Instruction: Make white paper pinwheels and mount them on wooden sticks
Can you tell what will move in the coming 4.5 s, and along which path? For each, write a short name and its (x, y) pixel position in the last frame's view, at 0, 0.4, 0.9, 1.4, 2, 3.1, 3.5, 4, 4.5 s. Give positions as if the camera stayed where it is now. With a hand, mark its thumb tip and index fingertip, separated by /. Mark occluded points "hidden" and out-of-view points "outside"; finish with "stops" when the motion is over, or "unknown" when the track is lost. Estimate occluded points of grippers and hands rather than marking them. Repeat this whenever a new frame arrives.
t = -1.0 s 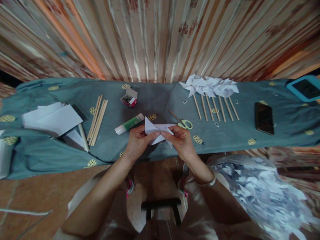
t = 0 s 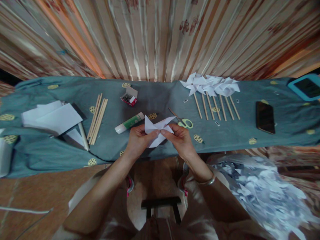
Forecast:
white paper pinwheel: (159, 131) (160, 130) (159, 131) (161, 130) (163, 133) (169, 133) (173, 141) (165, 158) (163, 156)
wooden stick: (100, 121) (100, 121) (100, 121) (100, 121) (100, 121) (102, 113) (139, 127) (158, 158) (156, 159)
left hand: (161, 132)/(158, 130) (161, 131)/(158, 130) (161, 132)/(158, 129) (141, 120)/(144, 124) (130, 120)/(131, 120) (100, 119)/(100, 113) (140, 130)/(139, 128) (160, 162)/(159, 163) (158, 158)/(158, 165)
right hand: (160, 131)/(161, 132) (160, 131)/(162, 132) (159, 132)/(159, 132) (162, 131)/(162, 129) (165, 135)/(166, 135) (172, 134)/(169, 131) (176, 142)/(174, 140) (170, 158)/(169, 159) (169, 154)/(164, 152)

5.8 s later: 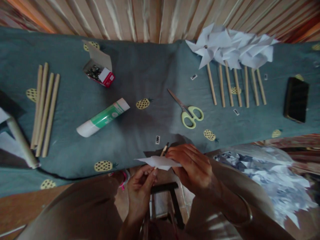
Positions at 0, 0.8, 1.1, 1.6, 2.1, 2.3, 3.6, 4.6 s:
white paper pinwheel: (160, 163) (158, 160) (159, 160) (161, 150) (160, 146) (159, 148) (160, 155) (162, 156)
wooden stick: (155, 171) (156, 171) (156, 171) (155, 178) (156, 201) (158, 209) (155, 229) (166, 234)
left hand: (157, 170)/(156, 171) (157, 171)/(154, 172) (156, 171)/(155, 172) (160, 174)/(156, 172) (163, 178)/(156, 171) (166, 184)/(157, 173) (169, 190)/(157, 181) (174, 195)/(162, 183)
right hand: (172, 162)/(164, 160) (174, 159)/(166, 156) (173, 158)/(166, 156) (166, 150)/(164, 148) (164, 145)/(163, 141) (164, 145)/(162, 140) (162, 154)/(165, 150) (165, 151)/(169, 150)

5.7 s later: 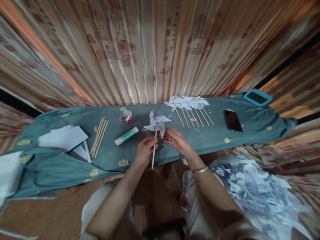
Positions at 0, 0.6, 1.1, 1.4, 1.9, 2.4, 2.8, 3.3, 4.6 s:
white paper pinwheel: (157, 123) (166, 122) (165, 118) stops
wooden stick: (154, 147) (160, 143) (158, 140) (159, 139) (157, 139) stops
left hand: (160, 140)/(156, 140) (165, 136)/(163, 138) (163, 136)/(160, 138) (163, 136)/(160, 138) (161, 135)/(158, 137) stops
right hand: (167, 132)/(163, 132) (161, 132)/(161, 133) (172, 122)/(171, 123) (167, 126)/(168, 126) (172, 122)/(173, 123) (164, 128)/(166, 130) (161, 130)/(162, 131) (179, 119)/(179, 126) (164, 127)/(167, 129)

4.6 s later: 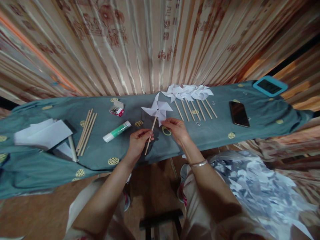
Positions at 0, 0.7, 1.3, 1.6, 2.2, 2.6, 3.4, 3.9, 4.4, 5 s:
white paper pinwheel: (158, 110) (160, 110) (156, 108) (160, 111) (158, 110) (159, 110) (160, 110) (160, 109) (163, 107) (168, 89)
wooden stick: (151, 134) (152, 134) (149, 133) (152, 135) (151, 134) (151, 133) (152, 134) (152, 134) (156, 133) (176, 109)
left hand: (155, 130)/(152, 132) (156, 131)/(153, 132) (153, 129)/(150, 130) (156, 131)/(153, 133) (155, 130)/(152, 132) (156, 130)/(153, 131) (157, 131)/(153, 132) (157, 130)/(154, 132) (159, 131)/(157, 131) (149, 132)/(149, 131)
right hand: (159, 122)/(164, 124) (156, 124)/(162, 128) (172, 114)/(175, 123) (170, 115)/(171, 118) (161, 121)/(165, 124) (159, 122)/(164, 126) (155, 123)/(159, 127) (151, 127)/(155, 130) (157, 124)/(160, 130) (174, 103)/(174, 100)

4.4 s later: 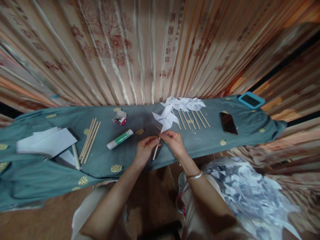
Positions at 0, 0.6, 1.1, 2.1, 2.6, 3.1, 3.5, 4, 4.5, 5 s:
white paper pinwheel: (166, 118) (168, 102) (167, 104) stops
wooden stick: (158, 141) (175, 119) (173, 119) stops
white square paper sheet: (58, 142) (58, 142) (58, 142) (58, 142) (58, 142) (58, 142) (60, 141) (50, 142) (48, 144) (52, 141)
left hand: (161, 139)/(158, 139) (152, 139)/(151, 138) (150, 141)/(150, 140) (128, 140)/(127, 140) (105, 162)/(111, 164) (91, 179)/(96, 180) (72, 147)/(68, 141) (58, 149)/(59, 149) (53, 148)/(52, 153) (50, 145)/(48, 145)
right hand: (159, 132)/(161, 138) (173, 114)/(173, 111) (171, 113)/(173, 109) (146, 147)/(144, 142) stops

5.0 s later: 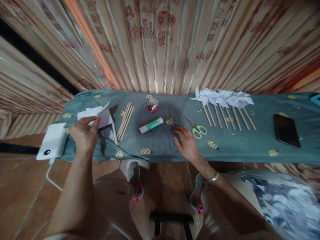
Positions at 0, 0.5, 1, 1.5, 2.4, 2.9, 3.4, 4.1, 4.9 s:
white square paper sheet: (98, 115) (173, 140) (177, 140) (175, 138) (173, 142) (173, 142) (173, 141) (173, 141) (175, 144)
left hand: (99, 118)/(97, 118) (172, 149)/(174, 149) (176, 148)/(177, 146) (170, 146)/(171, 141) (169, 149)/(170, 145) (169, 150)/(170, 144) (169, 150)/(171, 144) (170, 151)/(172, 144) (166, 158)/(173, 149)
right hand: (175, 137)/(172, 132) (188, 142)/(183, 132) (184, 147)/(183, 148) (179, 138)/(178, 139) (177, 140)/(176, 143) (174, 138)/(174, 141) (174, 137)/(174, 140) (174, 138)/(172, 137) (186, 154)/(180, 146)

